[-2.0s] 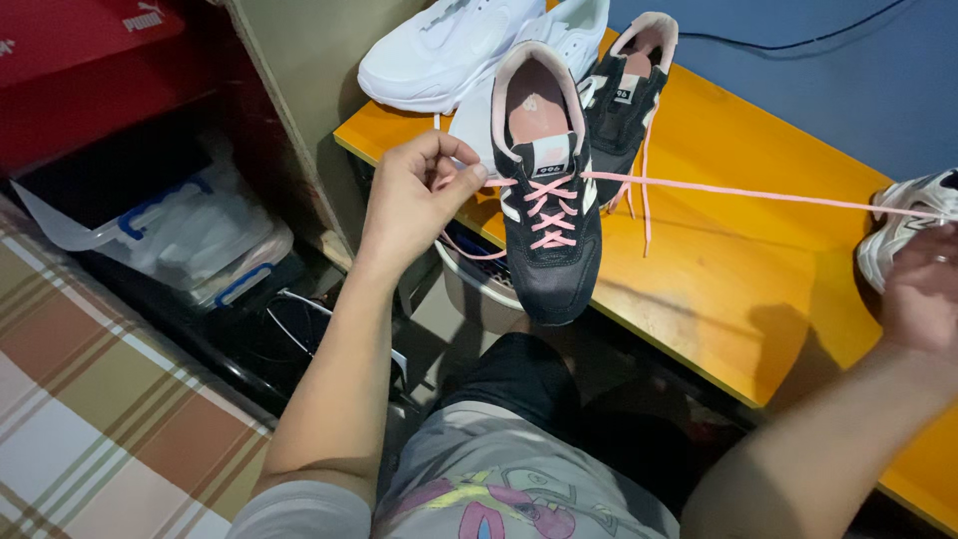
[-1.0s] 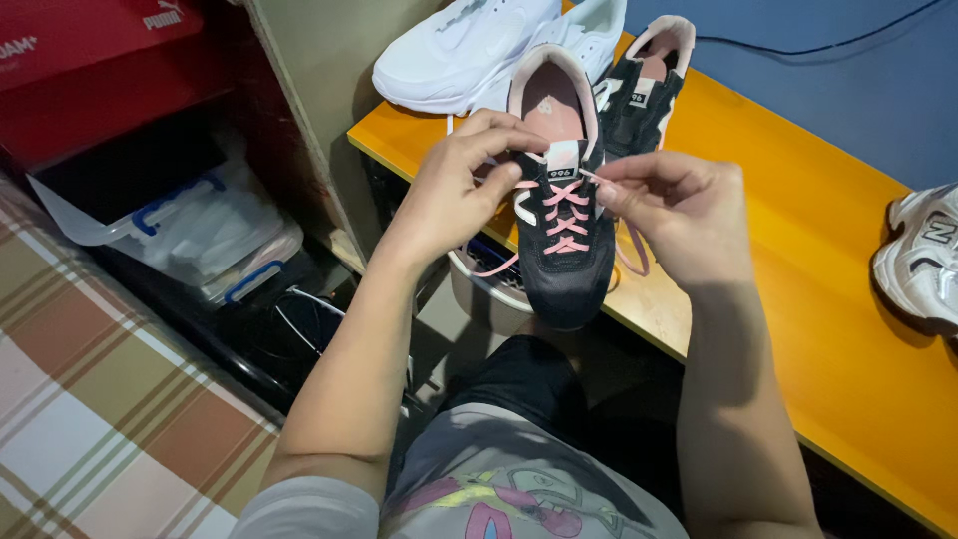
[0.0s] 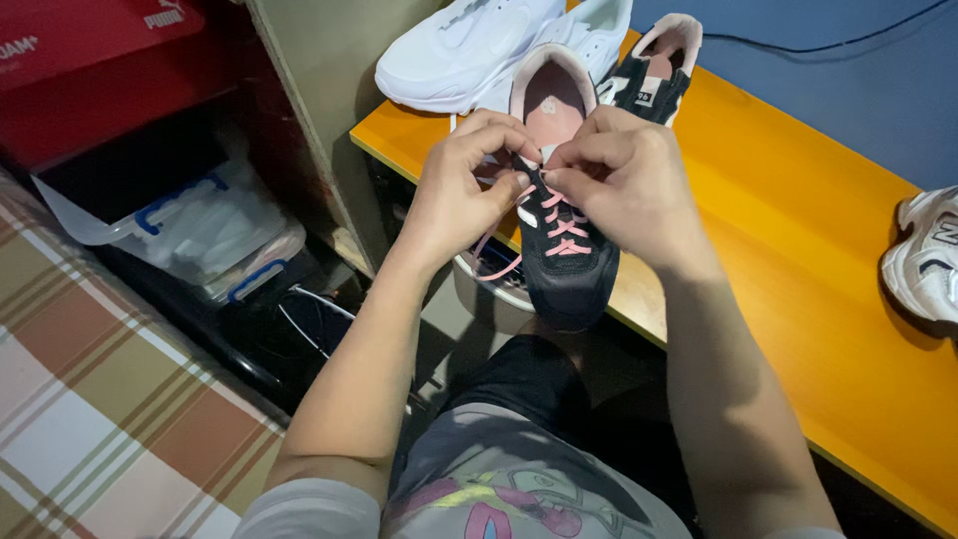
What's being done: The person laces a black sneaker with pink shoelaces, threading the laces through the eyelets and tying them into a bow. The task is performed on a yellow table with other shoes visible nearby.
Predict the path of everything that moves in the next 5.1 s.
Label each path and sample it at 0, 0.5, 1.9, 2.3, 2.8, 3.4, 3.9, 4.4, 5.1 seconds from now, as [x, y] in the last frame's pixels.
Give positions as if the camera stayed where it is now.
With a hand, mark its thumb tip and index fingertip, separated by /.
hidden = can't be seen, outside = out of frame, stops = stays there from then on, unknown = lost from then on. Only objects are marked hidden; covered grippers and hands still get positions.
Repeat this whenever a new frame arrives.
black sneaker with pink lining: [561, 198] [565, 199] [689, 235] [720, 273] [739, 279] [740, 276] [741, 278] [744, 273] [736, 270]
pink shoelace: [563, 207] [561, 211] [699, 229] [731, 260] [751, 260] [755, 256] [760, 262] [755, 263] [753, 257]
left hand: [521, 185]/[532, 158] [526, 181]/[520, 163] [627, 169]/[634, 167] [697, 195]/[698, 195] [678, 163]/[684, 167] [614, 83]/[627, 84] [537, 48]/[513, 22] [754, 211]/[724, 219] [707, 172]/[700, 178]
right hand: [557, 175]/[554, 158] [550, 177]/[557, 162] [727, 267]/[721, 276] [770, 292]/[758, 302] [855, 284]/[827, 272] [809, 243]/[780, 248] [808, 234]/[777, 242] [807, 243]/[786, 245] [815, 244]/[800, 225]

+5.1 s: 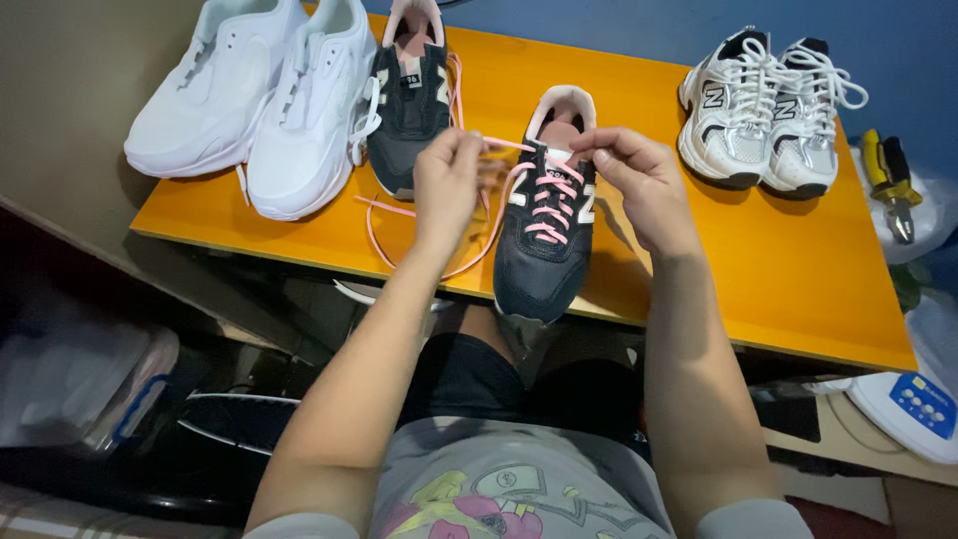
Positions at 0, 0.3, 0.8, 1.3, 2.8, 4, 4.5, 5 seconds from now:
pink shoelace: [552, 190] [551, 194] [550, 187] [544, 182] [556, 204] [568, 210] [561, 220] [559, 211]
left hand: [477, 131]/[477, 138] [529, 158]/[508, 168] [425, 126]/[435, 156] [70, 118]/[117, 156] [567, 163]/[564, 150] [568, 165]/[562, 166] [578, 163]/[563, 163] [581, 165]/[569, 156]
right hand: [595, 158]/[577, 147] [598, 163]/[580, 147] [598, 160]/[579, 152] [598, 157]/[579, 150] [590, 155]/[578, 166] [604, 171]/[594, 185] stops

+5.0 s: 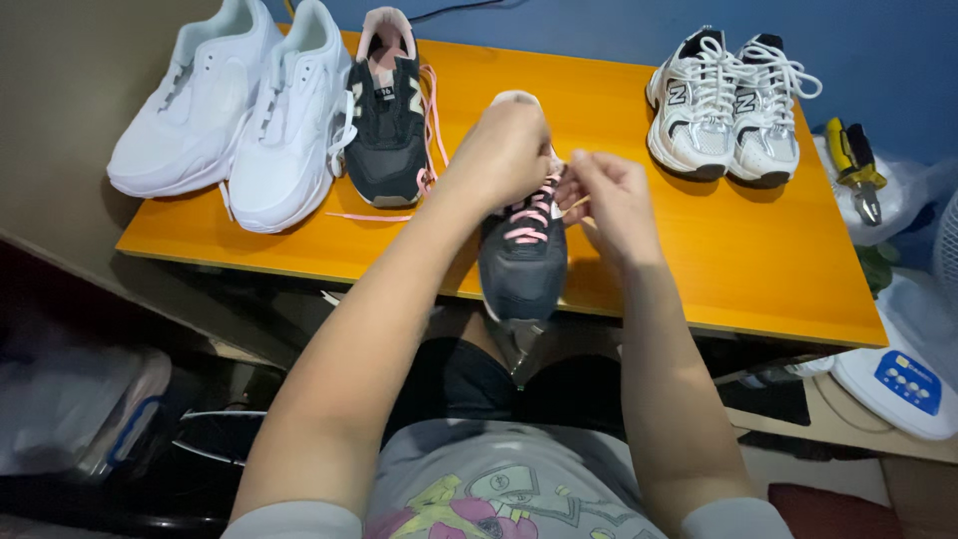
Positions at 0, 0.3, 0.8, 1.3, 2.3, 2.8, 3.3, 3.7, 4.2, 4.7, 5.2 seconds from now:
black sneaker with pink lining: [524, 211] [520, 212] [518, 209] [515, 209] [515, 206] [516, 205] [519, 204] [518, 201] [563, 219] [555, 232] [560, 237]
pink shoelace: [533, 210] [528, 218] [525, 203] [528, 189] [525, 190] [530, 185] [527, 198] [527, 198] [527, 198] [527, 198] [559, 206]
left hand: [550, 164]/[539, 157] [539, 164]/[532, 157] [546, 169]/[540, 162] [535, 150]/[547, 130] [529, 122]/[546, 108] [525, 135]/[541, 121] [529, 155]/[535, 151] [535, 136]/[523, 149] [587, 161]/[573, 172] [519, 123]/[516, 134] [477, 158]/[480, 184]
right hand: [570, 159]/[560, 180] [565, 169]/[557, 180] [564, 174]/[562, 170] [686, 161]/[677, 166] [564, 171]/[569, 178] [678, 164]/[663, 159] [496, 248]/[578, 144] [492, 270]/[579, 152] [527, 296]/[626, 183] [584, 246]/[621, 180] [621, 185]/[618, 197]

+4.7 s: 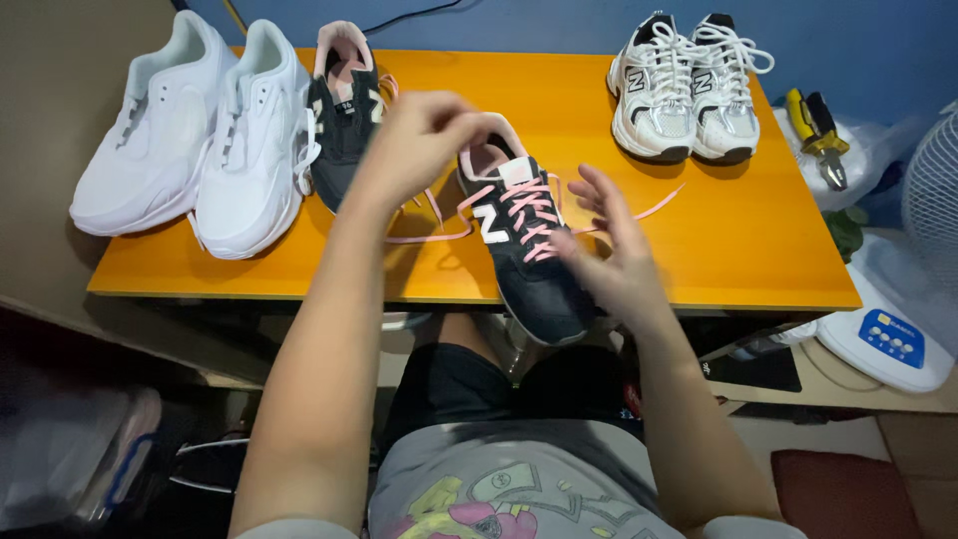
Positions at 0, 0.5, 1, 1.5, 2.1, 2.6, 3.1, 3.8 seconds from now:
pink shoelace: [533, 214] [527, 201] [534, 202] [536, 185] [537, 184] [538, 189] [534, 190] [535, 203]
left hand: [480, 123]/[479, 134] [440, 162]/[447, 187] [558, 111]/[553, 115] [575, 35]/[578, 59] [509, 21]/[545, 48] [539, 122]/[563, 109] [497, 127]/[503, 145] [449, 162]/[444, 157]
right hand: [557, 238]/[588, 170] [588, 175]/[587, 186] [694, 42]/[662, 61] [569, 101]/[550, 114] [554, 154]/[550, 168] [572, 118]/[569, 114] [558, 143]/[565, 123] [607, 159]/[603, 135]

